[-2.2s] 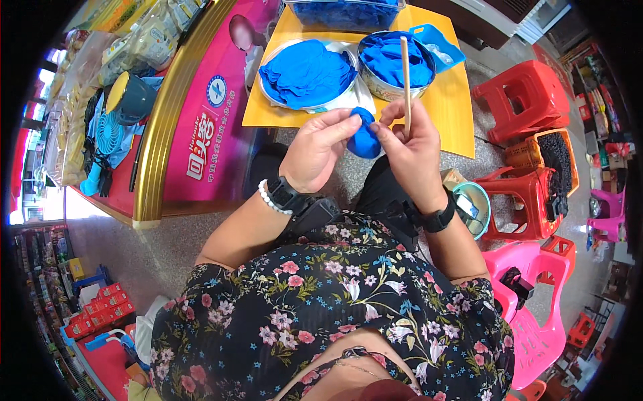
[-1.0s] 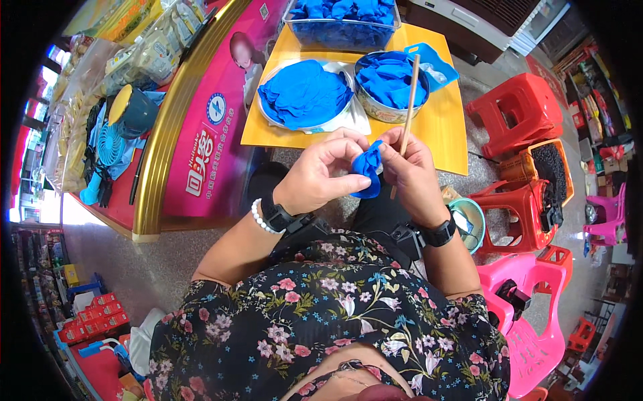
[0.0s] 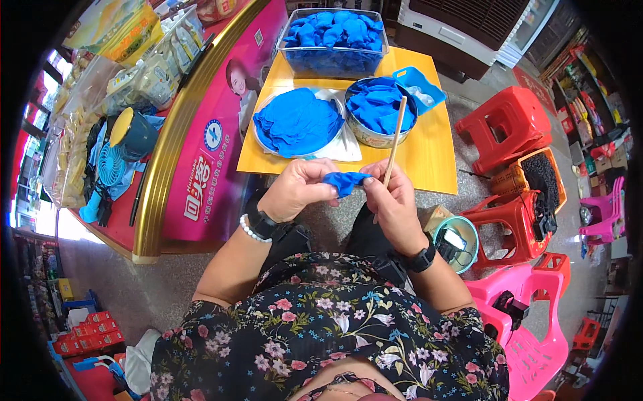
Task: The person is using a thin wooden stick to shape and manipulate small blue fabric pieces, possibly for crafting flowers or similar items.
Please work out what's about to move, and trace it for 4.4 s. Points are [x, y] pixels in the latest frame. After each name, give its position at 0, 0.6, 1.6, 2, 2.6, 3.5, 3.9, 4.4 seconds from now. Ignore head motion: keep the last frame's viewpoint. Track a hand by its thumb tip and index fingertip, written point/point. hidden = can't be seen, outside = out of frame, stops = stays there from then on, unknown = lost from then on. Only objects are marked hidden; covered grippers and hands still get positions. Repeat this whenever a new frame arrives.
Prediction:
small blue fabric piece: [345, 181] [330, 164] [336, 176] [348, 179] [349, 181] [363, 171] [350, 180] [355, 178]
thin wooden stick: [392, 157] [362, 158] [364, 152] [361, 153] [372, 150] [406, 147] [397, 156] [397, 157]
left hand: [333, 187]/[335, 185] [319, 164]/[326, 158] [332, 175]/[329, 167] [341, 189]/[343, 181] [338, 181]/[334, 177] [345, 174]/[343, 169] [344, 173]/[348, 168] [353, 191]/[352, 180]
right hand: [368, 179]/[367, 178] [344, 189]/[346, 186] [345, 182]/[347, 179] [348, 180]/[350, 182] [348, 176]/[352, 182] [371, 168]/[376, 165] [369, 171]/[369, 174] [368, 173]/[370, 172]

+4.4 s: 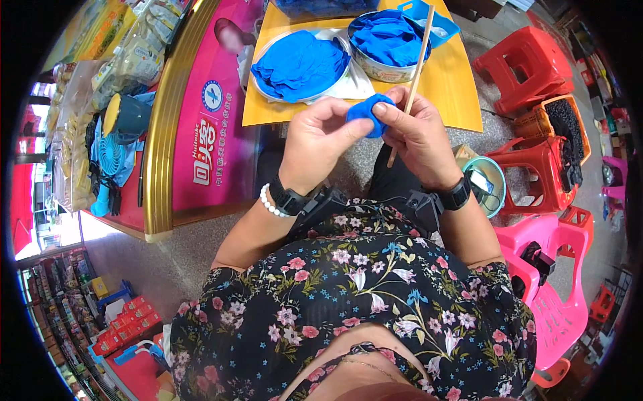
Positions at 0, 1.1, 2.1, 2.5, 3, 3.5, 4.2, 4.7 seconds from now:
small blue fabric piece: [369, 113] [362, 110] [350, 91] [357, 106] [352, 115] [373, 113] [367, 115] [364, 129]
thin wooden stick: [414, 86] [404, 85] [395, 87] [400, 87] [400, 90] [412, 83] [420, 85] [406, 84]
left hand: [368, 128]/[365, 116] [371, 136]/[383, 128] [345, 99]/[363, 91] [344, 99]/[354, 78] [339, 94]/[365, 83] [360, 114]/[368, 128] [364, 151]/[370, 147] [375, 164]/[383, 163]
right hand: [383, 106]/[385, 106] [378, 103]/[373, 118] [360, 125]/[363, 118] [369, 117]/[369, 116] [368, 120]/[372, 118] [390, 95]/[391, 100] [390, 96]/[394, 106] [376, 102]/[374, 113]

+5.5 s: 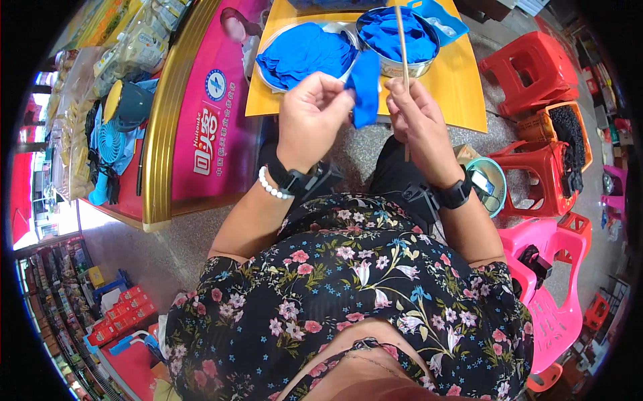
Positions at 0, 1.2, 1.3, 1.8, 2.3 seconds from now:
small blue fabric piece: [365, 88] [341, 85] [334, 88] [347, 83] [338, 96]
thin wooden stick: [406, 80] [364, 102] [365, 100] [372, 101] [364, 116]
left hand: [356, 96]/[352, 93] [324, 62]/[336, 63] [321, 62]/[335, 69] [349, 68]/[335, 86] [346, 76]/[347, 70]
right hand: [397, 87]/[384, 96] [379, 120]/[358, 127] [383, 123]/[363, 134] [382, 119]/[368, 135] [378, 133]/[369, 147]

